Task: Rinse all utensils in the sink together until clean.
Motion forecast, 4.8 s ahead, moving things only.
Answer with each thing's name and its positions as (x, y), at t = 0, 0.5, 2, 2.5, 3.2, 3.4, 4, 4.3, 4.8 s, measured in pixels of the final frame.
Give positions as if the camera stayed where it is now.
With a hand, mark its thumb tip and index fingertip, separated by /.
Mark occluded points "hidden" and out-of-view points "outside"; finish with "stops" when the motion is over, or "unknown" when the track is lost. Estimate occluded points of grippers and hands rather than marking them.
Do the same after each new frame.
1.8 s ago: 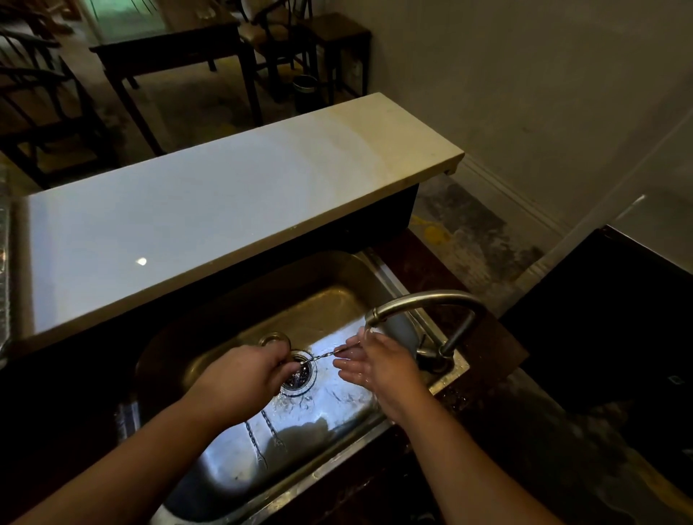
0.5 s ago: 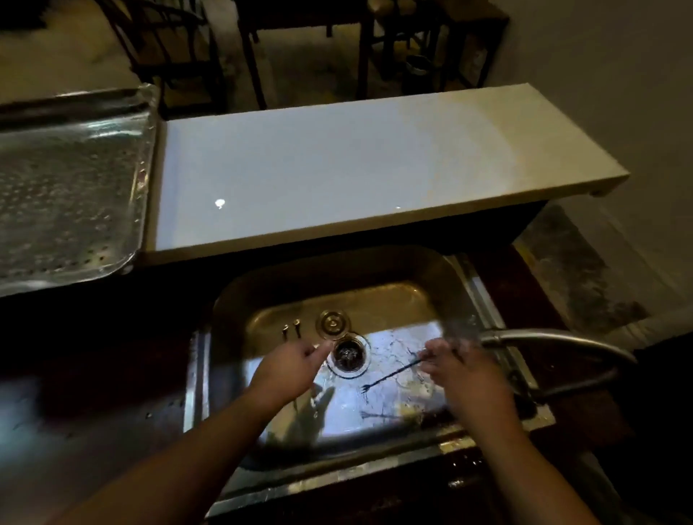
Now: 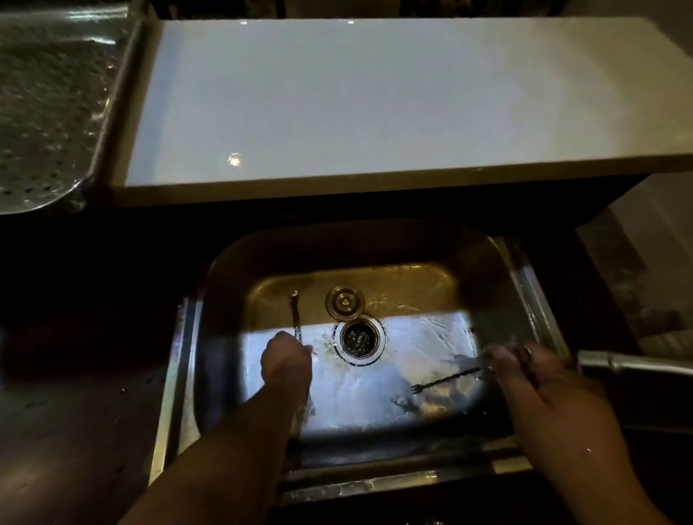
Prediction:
long twisted metal fork-spoon: (466, 373) (442, 368) (449, 357) (468, 363) (459, 354) (460, 365) stops
long twisted metal fork-spoon: (298, 352) (364, 328) (389, 347) (420, 357) (420, 351) (422, 361) (433, 360) (430, 354) (434, 360)
long twisted metal fork-spoon: (302, 352) (365, 328) (388, 348) (417, 357) (418, 351) (420, 361) (431, 359) (428, 353) (432, 359)
left hand: (311, 352)/(290, 351) (359, 337)/(355, 333) (426, 358)/(402, 348) (445, 364)/(419, 360) (417, 353)/(387, 349) (425, 368)/(395, 365) (428, 360)/(411, 353) (430, 360)/(408, 353) (431, 362)/(407, 364)
right hand: (499, 350)/(485, 358) (498, 350)/(490, 348) (500, 336)/(476, 356) (513, 341)/(491, 360) (499, 343)/(486, 350) (506, 344)/(486, 358) (512, 355)/(488, 359) (508, 354)/(483, 353) (498, 349)/(481, 351)

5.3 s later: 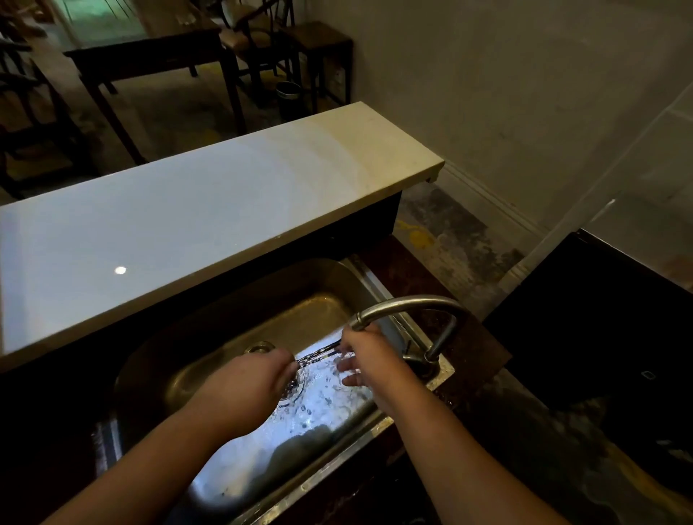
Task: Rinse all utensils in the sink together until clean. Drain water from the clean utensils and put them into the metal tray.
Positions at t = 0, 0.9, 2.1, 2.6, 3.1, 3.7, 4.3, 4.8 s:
long twisted metal fork-spoon: (314, 355) (305, 355) (317, 349) (333, 357) (331, 351) (306, 364) (220, 261) hidden
long twisted metal fork-spoon: (297, 363) (297, 359) (313, 351) (333, 357) (331, 350) (304, 364) (198, 261) hidden
long twisted metal fork-spoon: (299, 365) (299, 360) (315, 352) (333, 357) (331, 351) (306, 366) (221, 261) hidden
left hand: (296, 363)/(282, 373) (295, 362)/(280, 370) (310, 357)/(309, 373) (338, 368)/(341, 364) (325, 362)/(313, 362) (298, 368)/(289, 382) (214, 284)/(237, 270) unknown
right hand: (340, 340)/(340, 334) (343, 326)/(330, 327) (342, 315)/(332, 317) (332, 326)/(329, 343) (352, 324)/(335, 335) (364, 330)/(383, 344) (208, 263)/(188, 277) unknown

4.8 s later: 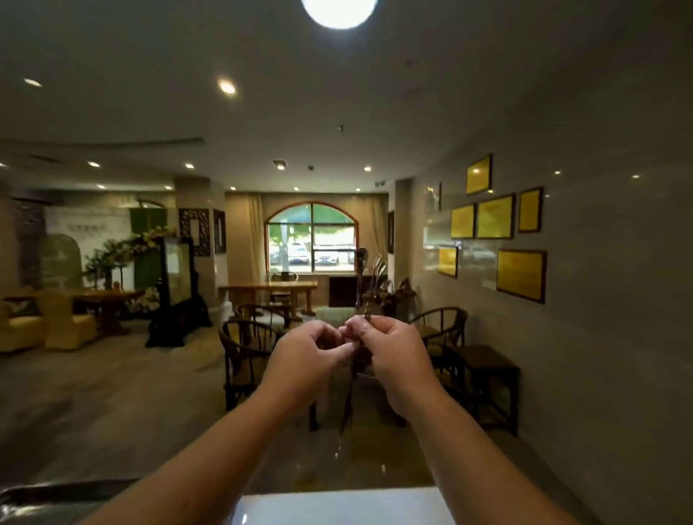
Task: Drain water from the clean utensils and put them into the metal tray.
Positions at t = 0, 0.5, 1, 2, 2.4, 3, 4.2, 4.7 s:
long twisted metal fork-spoon: (364, 330) (347, 280) (311, 301) (179, 481) (167, 436) (155, 442) (176, 470) (177, 439)
long twisted metal fork-spoon: (356, 333) (337, 275) (294, 303) outside outside stops
long twisted metal fork-spoon: (365, 330) (348, 279) (310, 300) (174, 481) (162, 436) (151, 442) outside outside
left hand: (354, 347)/(346, 342) (340, 294)/(344, 288) (302, 309)/(305, 309) outside (159, 444)/(155, 454) (159, 445)/(158, 450) outside (171, 457)/(172, 461)
right hand: (356, 318)/(342, 328) (336, 263)/(327, 268) (301, 287)/(298, 295) (175, 452)/(174, 461) (161, 409)/(158, 420) (154, 428)/(149, 431) (177, 458)/(172, 462) (177, 427)/(174, 431)

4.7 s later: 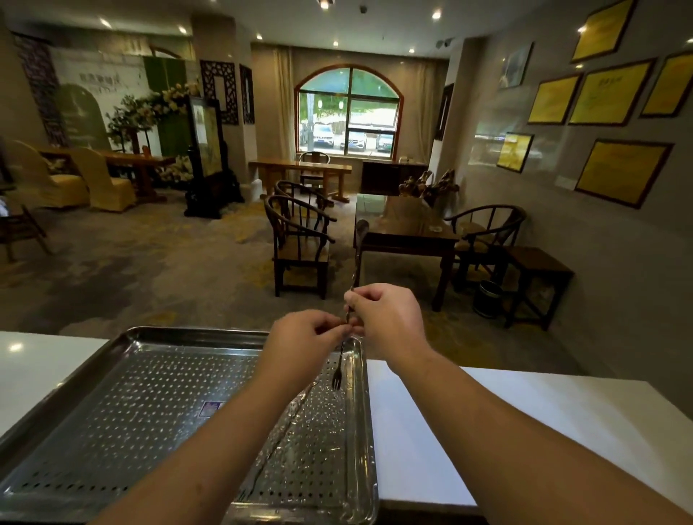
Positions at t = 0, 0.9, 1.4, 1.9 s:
long twisted metal fork-spoon: (349, 306) (325, 442) stops
left hand: (351, 325)/(350, 329) (258, 415)/(254, 419) (293, 420)/(274, 416) (278, 423)/(275, 426)
right hand: (346, 293)/(345, 297) (336, 413)/(333, 409) (330, 422)/(327, 417) (333, 422)/(327, 414)

